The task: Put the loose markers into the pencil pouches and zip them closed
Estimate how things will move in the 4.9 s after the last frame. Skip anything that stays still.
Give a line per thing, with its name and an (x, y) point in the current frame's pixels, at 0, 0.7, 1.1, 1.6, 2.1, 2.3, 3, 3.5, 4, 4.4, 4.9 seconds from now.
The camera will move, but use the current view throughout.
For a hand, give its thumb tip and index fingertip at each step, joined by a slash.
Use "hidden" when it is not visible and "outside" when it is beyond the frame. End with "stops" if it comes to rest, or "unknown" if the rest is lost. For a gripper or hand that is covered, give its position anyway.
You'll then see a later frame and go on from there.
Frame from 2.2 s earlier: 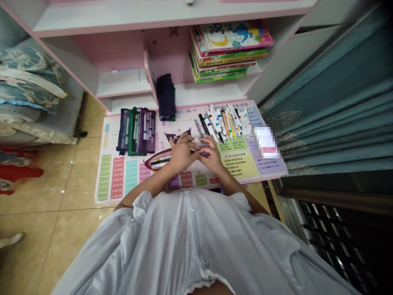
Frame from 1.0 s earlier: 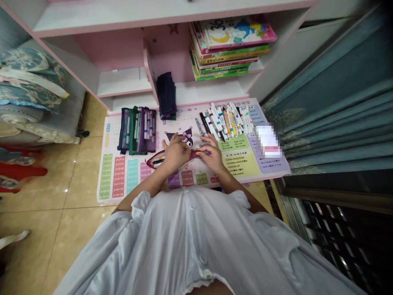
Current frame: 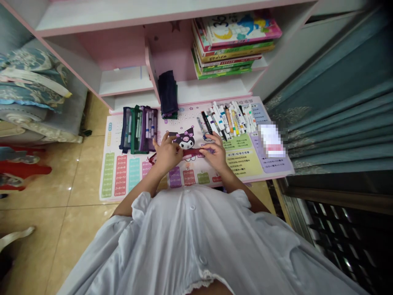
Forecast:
red mesh pencil pouch: (183, 154) (182, 154) (181, 154) (181, 153) (182, 152) (182, 152) (182, 152) (181, 150) (184, 150) (151, 130) (152, 124)
left hand: (179, 149)/(181, 154) (174, 151)/(174, 156) (169, 151)/(169, 156) (164, 152)/(164, 157) (158, 152)/(158, 157) (157, 152)/(156, 156) (151, 152)/(150, 155) (165, 153)/(161, 144) (170, 152)/(171, 156) (142, 141)/(144, 146) (147, 132)/(150, 135)
right hand: (199, 149)/(201, 149) (200, 148)/(202, 149) (201, 148)/(203, 148) (203, 147)/(204, 148) (204, 146)/(206, 147) (205, 146)/(207, 147) (207, 146)/(209, 146) (207, 146)/(208, 146) (203, 140)/(203, 140) (197, 138)/(198, 136) (192, 144)/(192, 142)

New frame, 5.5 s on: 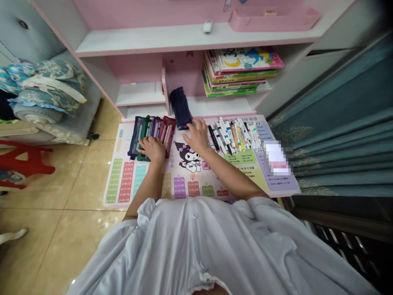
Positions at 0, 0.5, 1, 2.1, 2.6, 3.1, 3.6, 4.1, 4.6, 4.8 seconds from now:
navy mesh pencil pouch: (181, 107) (179, 104) (194, 105) (193, 162) (199, 163) stops
left hand: (158, 140)/(157, 139) (159, 141)/(157, 139) (161, 141)/(156, 138) (171, 167)/(170, 166) (172, 169)/(172, 168) stops
right hand: (183, 133)/(186, 126) (181, 122)/(179, 119) (212, 113)/(209, 113) (208, 162)/(208, 162) (173, 172)/(177, 173) (178, 168)/(178, 171) (180, 168)/(180, 172) (181, 168)/(181, 172) stops

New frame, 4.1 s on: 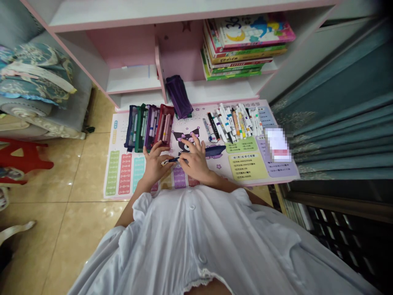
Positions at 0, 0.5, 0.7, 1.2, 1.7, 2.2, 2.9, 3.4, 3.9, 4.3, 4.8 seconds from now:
navy mesh pencil pouch: (200, 153) (198, 154) (198, 154) (190, 155) (188, 155) (190, 154) (190, 153) (191, 152) (192, 153) stops
right hand: (180, 158)/(180, 163) (182, 158)/(182, 162) (183, 158)/(182, 162) (187, 155)/(187, 160) (191, 153)/(192, 159) (197, 150)/(198, 156) (207, 147)/(208, 153) (213, 146)/(213, 151) (219, 146)/(219, 151) (221, 146)/(221, 150) (223, 146)/(222, 149)

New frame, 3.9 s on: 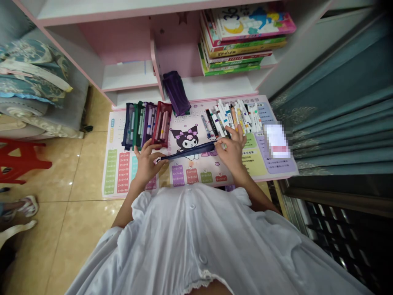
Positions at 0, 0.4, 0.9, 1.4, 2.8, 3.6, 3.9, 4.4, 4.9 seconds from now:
navy mesh pencil pouch: (190, 151) (191, 150) (192, 152) (191, 146) (181, 148) stops
gray marker: (204, 125) (204, 125) (204, 125) (204, 125) (204, 125) (203, 126) (183, 142) (182, 144) hidden
left hand: (167, 158)/(164, 158) (167, 158)/(164, 158) (168, 159)/(165, 159) (171, 159)/(168, 161) (175, 147)/(173, 154) stops
right hand: (217, 144)/(217, 148) (220, 143)/(220, 147) (221, 143)/(220, 146) (201, 144)/(203, 151) (192, 139)/(194, 143) (203, 135)/(204, 137) (186, 150)/(189, 154) (179, 155)/(183, 157) (212, 130)/(213, 128)

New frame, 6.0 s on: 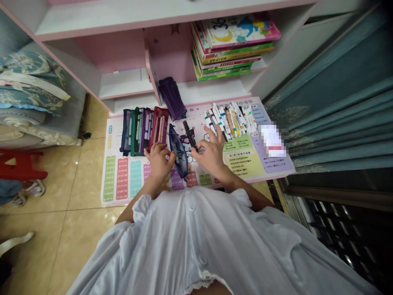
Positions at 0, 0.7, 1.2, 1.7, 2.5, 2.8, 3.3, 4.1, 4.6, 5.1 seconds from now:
black marker: (190, 135) (177, 146) hidden hidden hidden hidden hidden hidden hidden hidden
white marker with teal tip: (210, 125) (210, 125) (209, 123) (204, 125) (178, 151) stops
white marker: hidden hidden hidden hidden (206, 126) (206, 126) (206, 126) (178, 147) hidden hidden
right hand: (194, 148)/(197, 152) (177, 159)/(182, 158) (206, 133)/(208, 132) (205, 134)/(206, 134) (181, 160)/(184, 163) (178, 157)/(182, 159) (206, 138)/(208, 137) (180, 158)/(182, 160) (192, 139)/(193, 139) (207, 131)/(208, 130)

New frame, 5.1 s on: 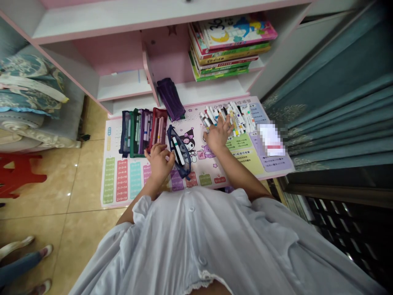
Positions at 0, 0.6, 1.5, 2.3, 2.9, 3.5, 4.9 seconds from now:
white marker with dark band: (206, 122) (197, 128) (189, 135) (182, 130) (177, 146) (179, 152) hidden
white marker: hidden hidden hidden hidden (210, 126) (209, 124) (176, 144)
right hand: (206, 131)/(207, 130) (191, 147)/(194, 151) (183, 138)/(188, 138) (182, 137)/(184, 137) (180, 154)/(184, 157) (198, 136)/(200, 136) (173, 153)/(177, 154)

